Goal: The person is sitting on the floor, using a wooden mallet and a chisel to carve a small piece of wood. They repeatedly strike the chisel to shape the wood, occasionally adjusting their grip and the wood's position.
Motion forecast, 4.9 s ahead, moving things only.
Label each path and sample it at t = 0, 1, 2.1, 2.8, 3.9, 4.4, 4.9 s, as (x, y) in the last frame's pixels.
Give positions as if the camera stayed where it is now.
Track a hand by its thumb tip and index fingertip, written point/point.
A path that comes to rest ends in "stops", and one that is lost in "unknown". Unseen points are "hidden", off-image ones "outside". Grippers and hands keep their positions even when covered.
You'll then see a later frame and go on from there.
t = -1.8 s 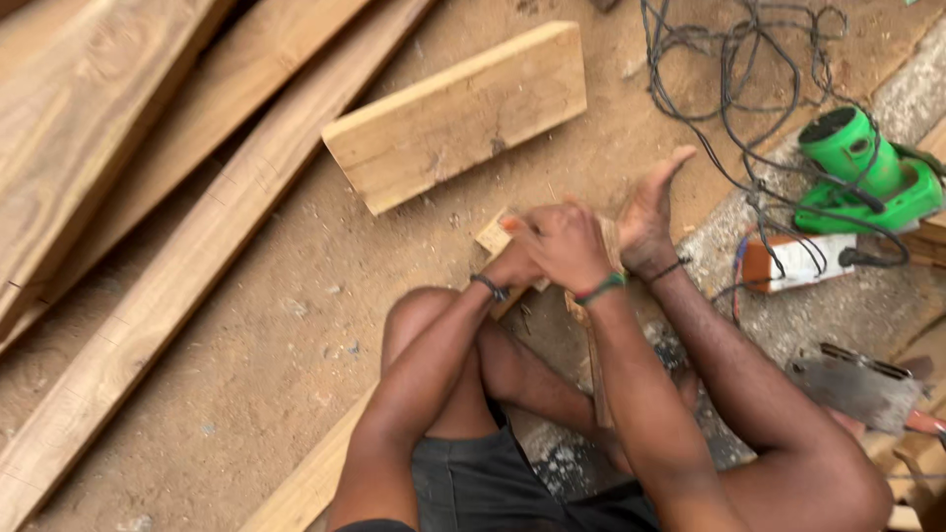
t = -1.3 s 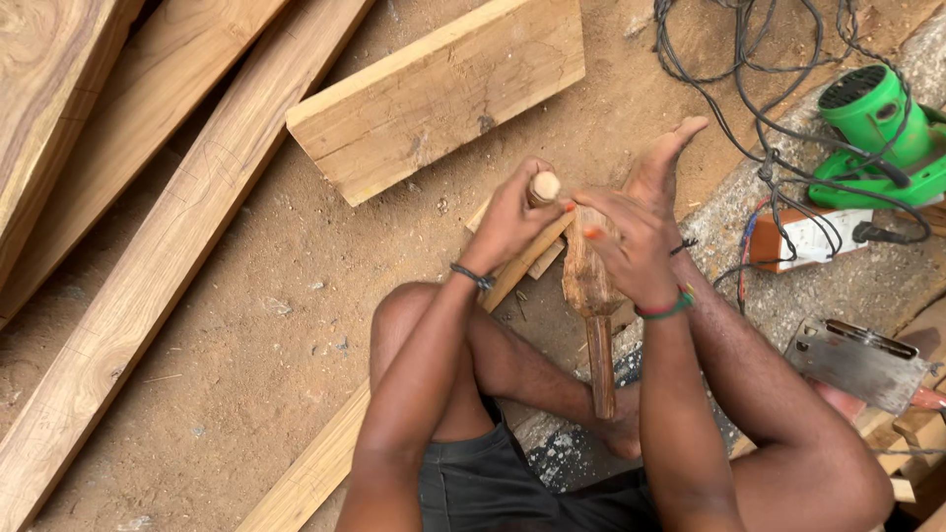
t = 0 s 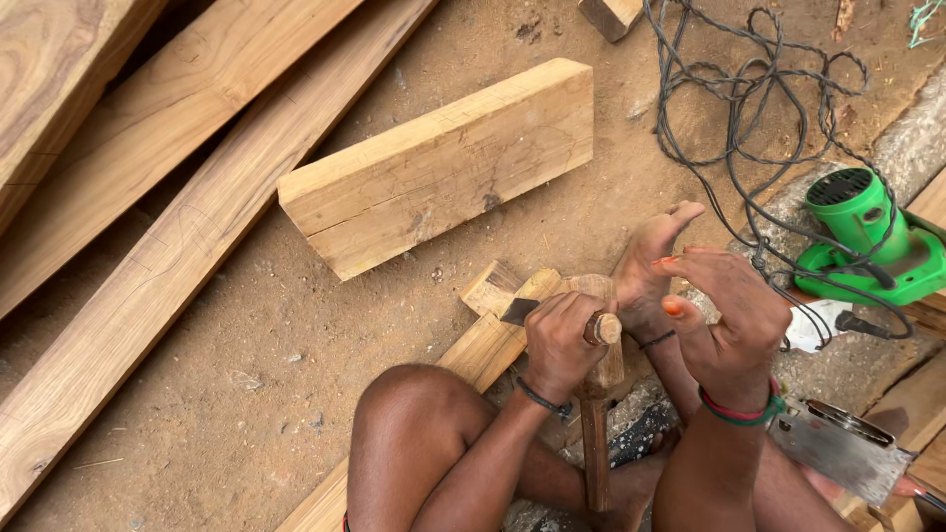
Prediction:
wooden-handled chisel: (588, 325) (518, 299) (528, 283) (513, 301) (678, 466) (638, 487) (676, 487)
long narrow pale plank: (476, 358) (476, 358) (476, 358) (476, 358) (476, 358) (301, 402) (317, 453)
left hand: (619, 307)/(601, 313) (599, 318)/(587, 307) (610, 326)/(604, 315) (570, 316)/(556, 321) outside/(576, 518) (325, 439)/(284, 403) (324, 471)/(307, 464)
right hand: (659, 291)/(671, 259) (524, 300)/(537, 297) (601, 346)/(581, 337) (525, 349)/(529, 314) (635, 455)/(697, 422) (616, 496)/(616, 480) (635, 483)/(633, 473)

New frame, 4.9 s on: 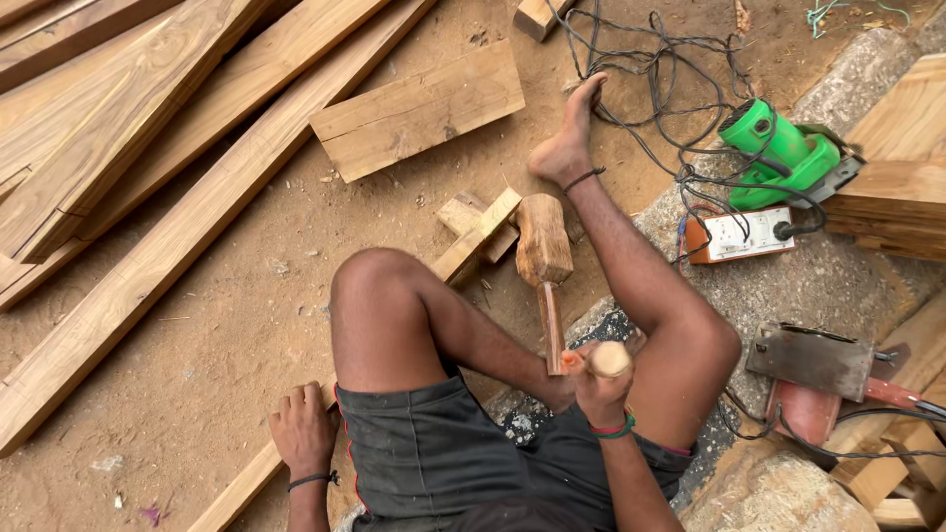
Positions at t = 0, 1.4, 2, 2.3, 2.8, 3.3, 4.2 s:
wooden-handled chisel: (608, 362) (523, 187) (503, 182) (503, 186) (515, 193) (504, 188) (504, 198)
left hand: (327, 407)/(314, 392) (546, 205)/(533, 197) (531, 200)/(524, 177) (530, 200)/(514, 190) (541, 203)/(523, 199) (531, 198)/(512, 198) (534, 208)/(515, 202)
right hand: (569, 354)/(573, 358) (549, 255)/(557, 245) (529, 297)/(536, 304) (529, 304)/(547, 302) (524, 312)/(541, 309) (520, 316)/(540, 311) (518, 320)/(539, 314)

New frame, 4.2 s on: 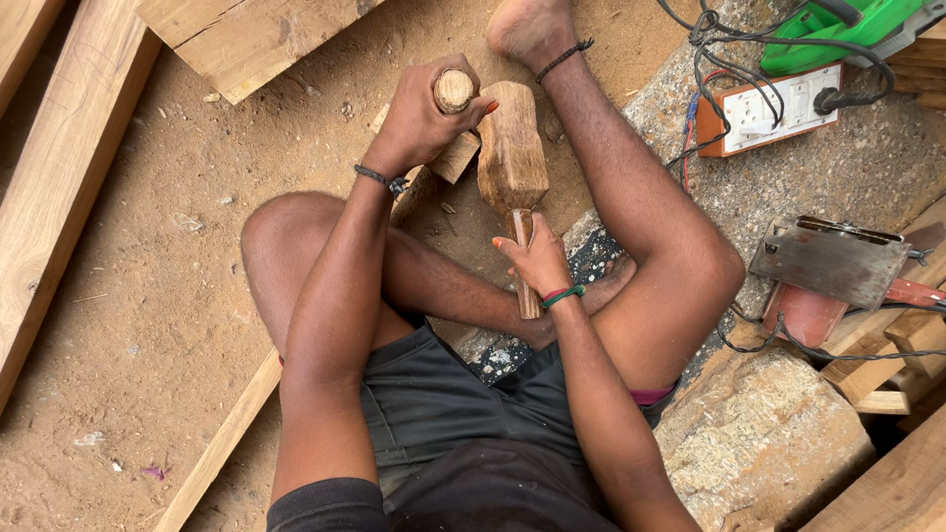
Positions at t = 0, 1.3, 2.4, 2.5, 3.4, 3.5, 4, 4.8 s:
wooden mallet: (514, 177) (515, 172) (858, 225) (945, 265) (836, 156) (881, 228) (827, 219) (818, 200)
wooden-handled chisel: (452, 92) (448, 90) (469, 86) (470, 90) (466, 78) (457, 84) (464, 99) (476, 83)
left hand: (497, 104)/(470, 95) (496, 103)/(469, 101) (508, 108)/(481, 88) (507, 114)/(483, 101) (510, 98)/(484, 91) (505, 108)/(482, 96) (510, 116)/(485, 102) (517, 89)/(492, 92)
right hand: (496, 238)/(522, 224) (501, 235)/(525, 219) (683, 249)/(707, 239) (735, 260)/(791, 237) (679, 242)/(709, 238) (716, 264)/(728, 270) (712, 269)/(730, 260) (708, 261)/(725, 251)

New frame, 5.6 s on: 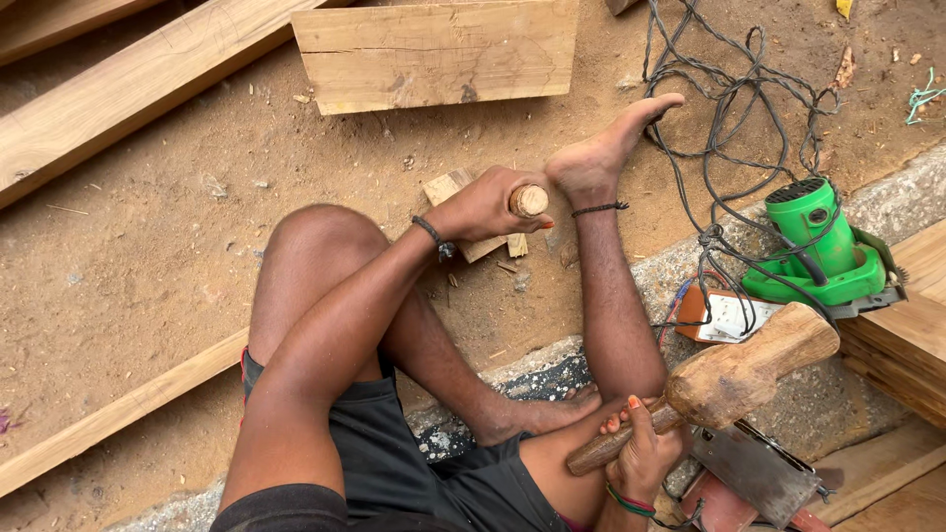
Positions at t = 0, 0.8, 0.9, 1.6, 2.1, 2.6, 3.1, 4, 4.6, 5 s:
wooden mallet: (724, 381) (714, 372) (713, 371) (713, 360) (826, 407) (665, 256) (836, 399) (803, 418) (655, 357) (739, 398)
wooden-handled chisel: (528, 201) (525, 194) (526, 197) (527, 196) (526, 197) (531, 196) (532, 193) (533, 195) (500, 137) (458, 148)
left hand: (550, 229)/(531, 206) (550, 224)/(536, 199) (549, 224)/(538, 197) (550, 224)/(536, 202) (547, 224)/(534, 203) (548, 223)/(531, 204) (552, 223)/(543, 202) (554, 223)/(541, 202) (537, 170)/(520, 132) (481, 173)/(486, 132)
right hand: (633, 399)/(643, 402) (628, 393)/(638, 398) (628, 391)/(637, 397) (626, 387)/(635, 393) (703, 375)/(721, 382) (618, 343)/(658, 332) (718, 358)/(753, 360) (902, 425)/(933, 422) (585, 410)/(602, 405) (635, 476)/(647, 445)

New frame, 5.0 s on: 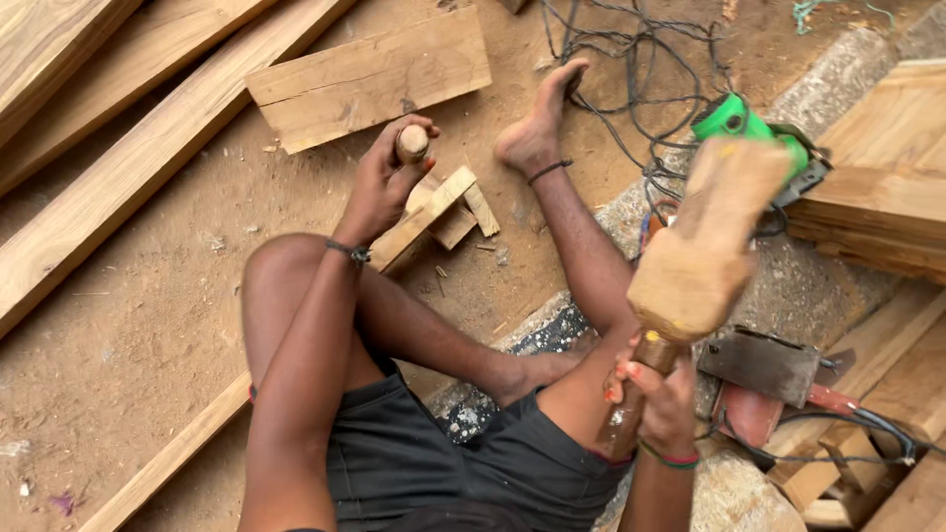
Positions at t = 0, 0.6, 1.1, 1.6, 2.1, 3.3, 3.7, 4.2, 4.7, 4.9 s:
wooden mallet: (692, 273) (676, 311) (648, 307) (721, 304) (692, 308) (804, 315) (620, 212) (838, 412) (593, 289) (677, 270)
wooden-handled chisel: (411, 143) (412, 212) (430, 239) (414, 223) (435, 221) (458, 209) (445, 222) (423, 215) (426, 211) (439, 214)
left hand: (434, 157)/(429, 125) (455, 200)/(422, 195) (471, 244)/(458, 215) (454, 218)/(440, 219) (474, 221)/(455, 219) (492, 210)/(476, 203) (486, 230)/(466, 211) (461, 220)/(446, 218) (463, 212)/(444, 212) (474, 216)/(456, 217)
right hand: (632, 366)/(636, 341) (594, 389)/(604, 369) (583, 352)/(611, 344) (606, 336)/(603, 345) (596, 336)/(597, 341) (609, 299)/(637, 278) (593, 274)/(621, 251) (747, 326)/(758, 321) (609, 300)/(658, 290) (599, 300)/(664, 292)

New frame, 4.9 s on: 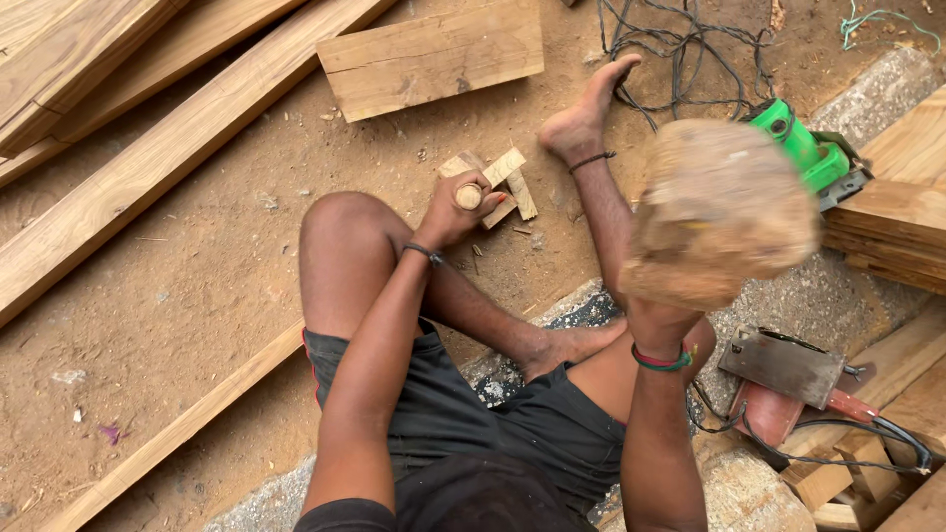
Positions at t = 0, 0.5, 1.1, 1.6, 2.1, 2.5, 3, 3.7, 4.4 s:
wooden mallet: (702, 229) (866, 228) (836, 181) (532, 212) (564, 222) (724, 155) (624, 206) (621, 192) (562, 168)
wooden-handled chisel: (467, 197) (476, 188) (474, 193) (472, 200) (470, 208) (469, 215) (422, 186) (430, 198) (426, 216)
left hand: (500, 199)/(483, 200) (506, 191)/(489, 191) (500, 194)/(490, 189) (504, 208)/(492, 202) (510, 217)/(497, 215) (497, 206)/(483, 204) (459, 178)/(443, 185) (465, 199)/(449, 202) (462, 215)/(448, 217)
right hand: (625, 265)/(690, 250) outside (697, 215)/(726, 208) (594, 239)/(606, 221) (602, 260)/(618, 247) (645, 234)/(680, 201) (566, 266)/(572, 284) (558, 254)/(574, 248) (562, 242)/(585, 218)

